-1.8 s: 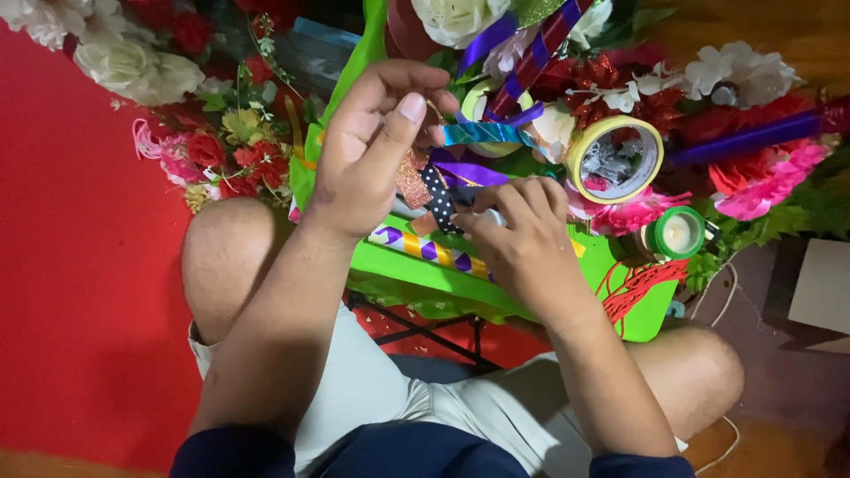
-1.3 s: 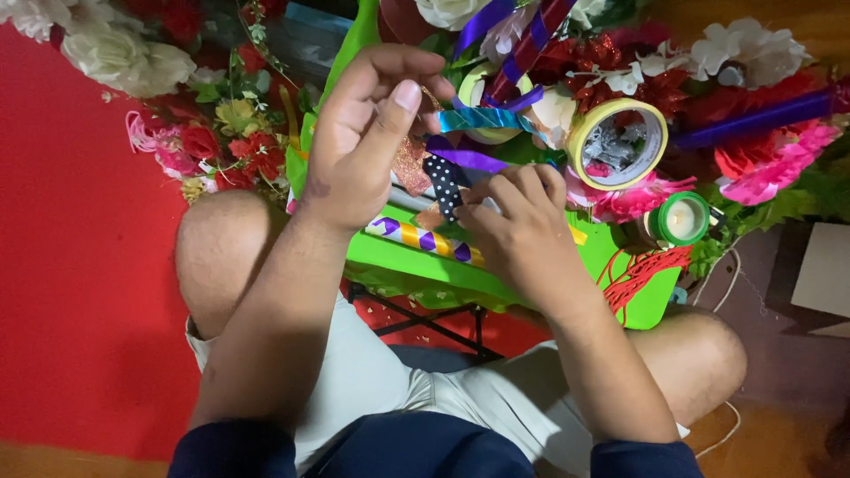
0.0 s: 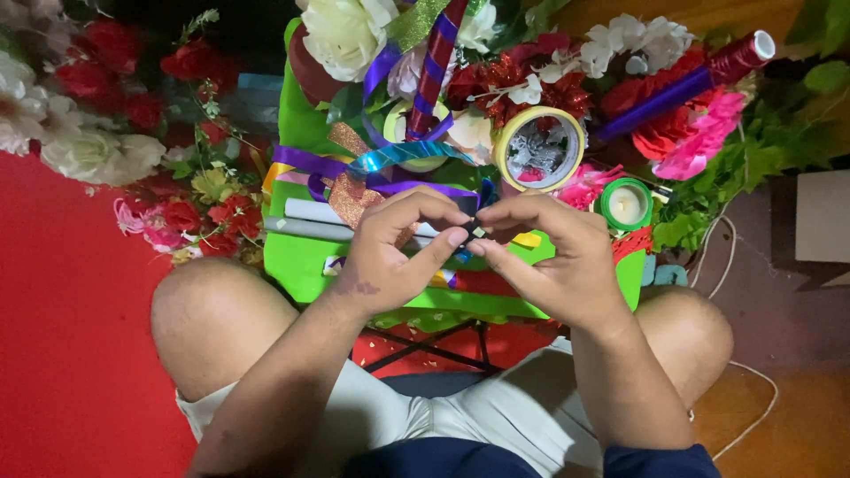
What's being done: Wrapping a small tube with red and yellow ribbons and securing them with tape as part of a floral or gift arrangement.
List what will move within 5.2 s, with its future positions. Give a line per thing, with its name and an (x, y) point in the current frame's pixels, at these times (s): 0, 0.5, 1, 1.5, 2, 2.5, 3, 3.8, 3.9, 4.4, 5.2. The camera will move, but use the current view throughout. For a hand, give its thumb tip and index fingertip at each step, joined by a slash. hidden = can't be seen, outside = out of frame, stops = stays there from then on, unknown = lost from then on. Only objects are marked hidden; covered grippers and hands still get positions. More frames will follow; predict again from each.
black polka-dot ribbon: (471, 231) (466, 227) (455, 222) (425, 200) (450, 223) (439, 234) (444, 235) (472, 240) (474, 239) (455, 232) (455, 232)
yellow tape roll: (539, 150) (539, 150) (539, 150) (539, 150) (539, 150) (539, 150) (539, 150) (547, 152) (554, 148) (487, 192) (469, 247)
left hand: (463, 232)/(466, 219) (455, 226)/(456, 223) (449, 219)/(452, 219) (415, 197)/(419, 191) (408, 211)/(415, 216) (412, 223)/(401, 228) (424, 222)/(432, 216) (448, 235)/(461, 233) (449, 237)/(464, 234) (462, 247)/(463, 217) (426, 230)/(463, 244)
right hand: (479, 243)/(484, 218) (479, 232)/(486, 208) (466, 240)/(466, 235) (467, 234)/(459, 237) (502, 232)/(501, 229) (476, 240)/(476, 236) (483, 239)/(489, 231) (511, 188)/(511, 187) (512, 183)/(515, 182) (486, 240)/(494, 226) (471, 252)/(474, 242)

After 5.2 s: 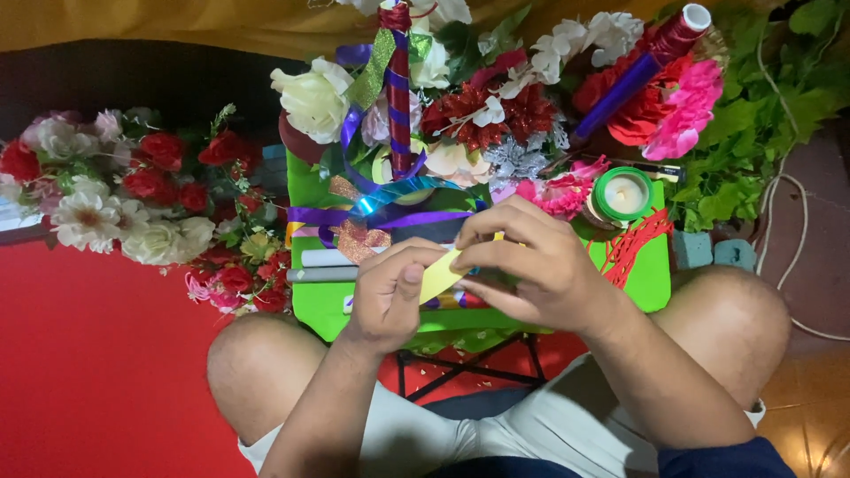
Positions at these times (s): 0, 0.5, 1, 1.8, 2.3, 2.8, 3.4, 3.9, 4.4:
yellow tape roll: (449, 270) (446, 307) (447, 310) (445, 313) (448, 314) (449, 316) (460, 264) (428, 235) (434, 243)
left hand: (408, 260)/(453, 266) (439, 268)/(426, 321) (441, 268)/(423, 322) (443, 271)/(426, 324) (444, 271)/(422, 325) (443, 272)/(426, 327) (440, 279)/(463, 262) (444, 267)/(439, 243) (450, 275)/(451, 253)
right hand: (455, 273)/(453, 264) (447, 319)/(443, 317) (447, 320)/(443, 321) (449, 322)/(455, 329) (448, 323)/(453, 324) (449, 326)/(454, 327) (470, 267)/(469, 251) (465, 257)/(466, 249) (469, 259)/(469, 261)

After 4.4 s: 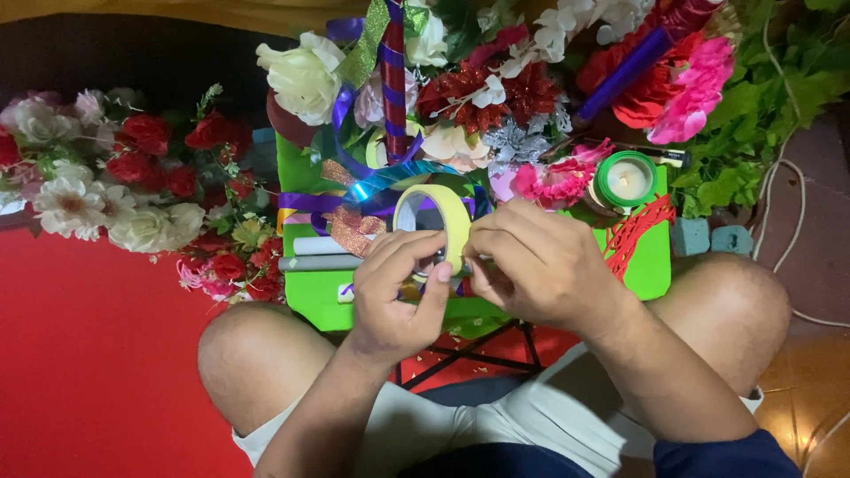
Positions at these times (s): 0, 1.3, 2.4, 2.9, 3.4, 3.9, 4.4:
yellow tape roll: (432, 230) (428, 228) (441, 234) (446, 232) (449, 232) (435, 215) (448, 243)
left hand: (447, 263)/(449, 240) (440, 262)/(436, 246) (454, 264)/(453, 248) (452, 263)/(453, 249) (457, 268)/(455, 252) (443, 257)/(442, 240) (428, 281)/(449, 248)
right hand: (467, 246)/(467, 249) (457, 249)/(456, 249) (474, 239)/(477, 246) (473, 236)/(469, 242) (484, 230)/(478, 239) (461, 254)/(451, 233) (482, 257)/(459, 250)

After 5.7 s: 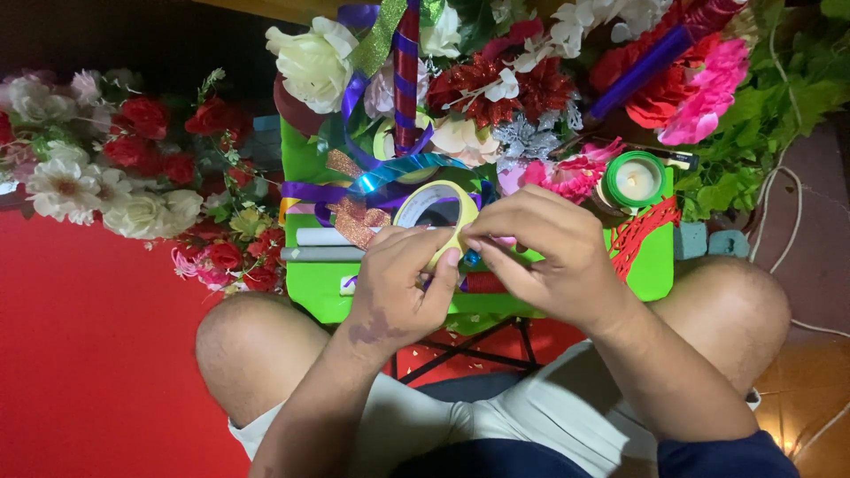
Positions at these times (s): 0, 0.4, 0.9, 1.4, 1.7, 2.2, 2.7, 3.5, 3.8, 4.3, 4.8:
black polka-dot ribbon: hidden hidden hidden hidden hidden hidden hidden (435, 242) (435, 242) (460, 241) (444, 241)
yellow tape roll: (436, 224) (432, 228) (430, 229) (429, 228) (423, 231) (428, 238) (431, 237) (545, 139) (539, 144) stops
left hand: (453, 253)/(461, 235) (444, 250)/(454, 249) (446, 250)/(449, 258) (448, 250)/(450, 261) (443, 256)/(443, 267) (444, 262)/(446, 269) (438, 258)/(439, 262) (395, 234)/(389, 192) (379, 225)/(376, 187) (454, 248)/(454, 228) (440, 243)/(443, 236)
right hand: (469, 241)/(468, 236) (467, 241)/(467, 241) (467, 245)/(469, 242) (462, 247)/(458, 237) (462, 247)/(461, 242) (460, 248)/(455, 257) (475, 262)/(471, 264) (517, 180)/(523, 155) (513, 189)/(532, 143) (498, 219)/(505, 210) (503, 224)/(513, 212)

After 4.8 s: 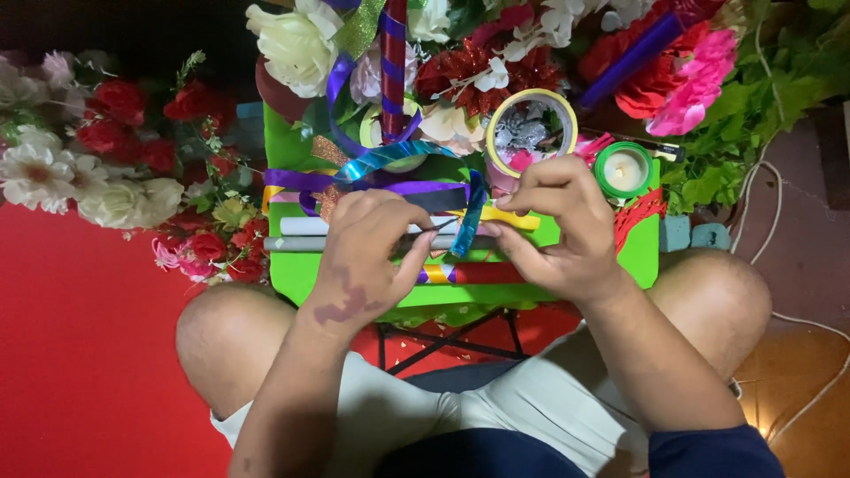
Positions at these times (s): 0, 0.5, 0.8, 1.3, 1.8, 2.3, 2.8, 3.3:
black polka-dot ribbon: (432, 231) (429, 223) (445, 232) (452, 243) (455, 244) (455, 245) (455, 247) (454, 237)
left hand: (428, 233)/(431, 226) (427, 225)/(448, 218) (441, 229)/(455, 215) (443, 234)/(463, 228) (444, 238)/(463, 232) (446, 238)/(464, 237) (454, 237)/(465, 235) (446, 231)/(461, 225)
right hand: (492, 213)/(502, 201) (485, 215)/(482, 215) (470, 224)/(471, 216) (468, 227)/(468, 225) (468, 228)/(470, 223) (470, 227)/(470, 222) (468, 231)/(471, 204) (463, 230)/(462, 222)

